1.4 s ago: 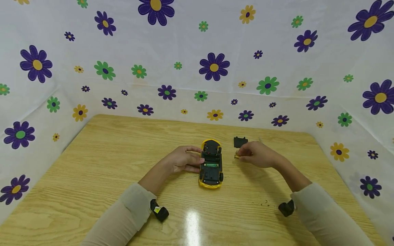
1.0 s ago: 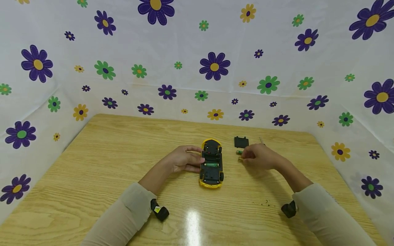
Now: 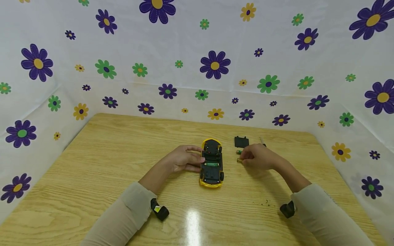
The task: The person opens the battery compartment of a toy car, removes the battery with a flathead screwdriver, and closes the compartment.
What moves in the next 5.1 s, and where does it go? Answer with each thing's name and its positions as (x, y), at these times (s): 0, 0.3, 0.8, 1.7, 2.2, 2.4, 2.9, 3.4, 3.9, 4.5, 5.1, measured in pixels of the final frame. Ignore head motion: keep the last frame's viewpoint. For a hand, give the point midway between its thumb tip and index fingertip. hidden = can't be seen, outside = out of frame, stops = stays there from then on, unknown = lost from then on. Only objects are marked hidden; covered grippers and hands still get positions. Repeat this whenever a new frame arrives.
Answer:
green battery: (212, 164) (212, 164) (212, 164) (210, 164) (210, 164) (210, 164) (218, 161) (232, 162) (243, 168) (243, 171) (243, 171)
right hand: (242, 160) (239, 156) (226, 155) (212, 164) (211, 165) (212, 164) (221, 160) (233, 162) (243, 168) (244, 171) (244, 170)

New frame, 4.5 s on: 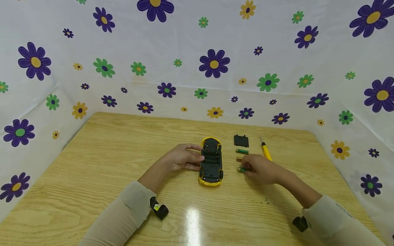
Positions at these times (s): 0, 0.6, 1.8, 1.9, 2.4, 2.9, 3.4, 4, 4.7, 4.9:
black battery cover: (241, 141) (241, 141) (241, 141) (241, 141) (240, 141) (240, 140) (241, 139) (240, 137) (230, 141) (226, 143)
right hand: (243, 170) (243, 169) (242, 145) (242, 143) (240, 135) (238, 137) (240, 135) (241, 132) (231, 136) (227, 138)

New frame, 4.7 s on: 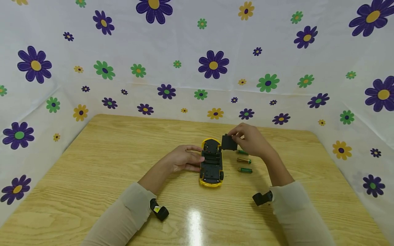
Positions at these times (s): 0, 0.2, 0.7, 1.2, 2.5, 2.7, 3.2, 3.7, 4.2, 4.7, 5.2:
black battery cover: (230, 142) (226, 144) (216, 153) (213, 157) stops
right hand: (231, 136) (227, 139) (218, 145) (214, 149) (214, 150) (214, 151) (213, 153) (213, 153) (214, 155) stops

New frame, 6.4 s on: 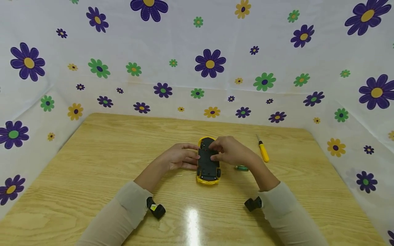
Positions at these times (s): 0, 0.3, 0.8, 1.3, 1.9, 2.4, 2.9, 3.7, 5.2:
left hand: (201, 152) (201, 152) (201, 152) (200, 153) (196, 153) (197, 145) (201, 153) (198, 156) (191, 168)
right hand: (210, 153) (209, 156) (210, 162) (209, 162) (211, 163) (212, 164) (212, 164) (217, 165) (221, 169)

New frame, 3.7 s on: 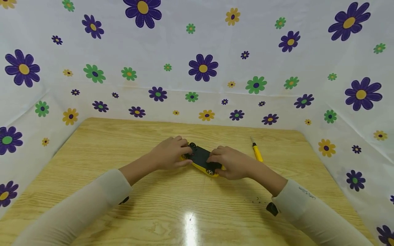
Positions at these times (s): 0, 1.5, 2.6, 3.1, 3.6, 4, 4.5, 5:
left hand: (193, 158) (186, 170) (186, 168) (187, 164) (187, 162) (186, 162) (188, 163) (187, 158)

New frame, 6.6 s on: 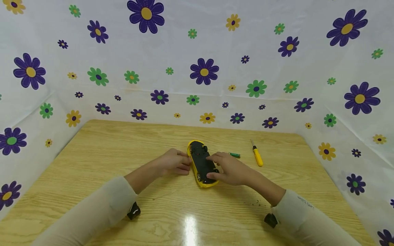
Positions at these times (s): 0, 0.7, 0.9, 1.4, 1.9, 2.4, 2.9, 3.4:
left hand: (192, 157) (197, 157) (198, 157) (198, 158) (199, 157) (202, 155) (204, 152) (208, 151)
right hand: (207, 166) (206, 164) (207, 164) (208, 163) (209, 164) (213, 155) stops

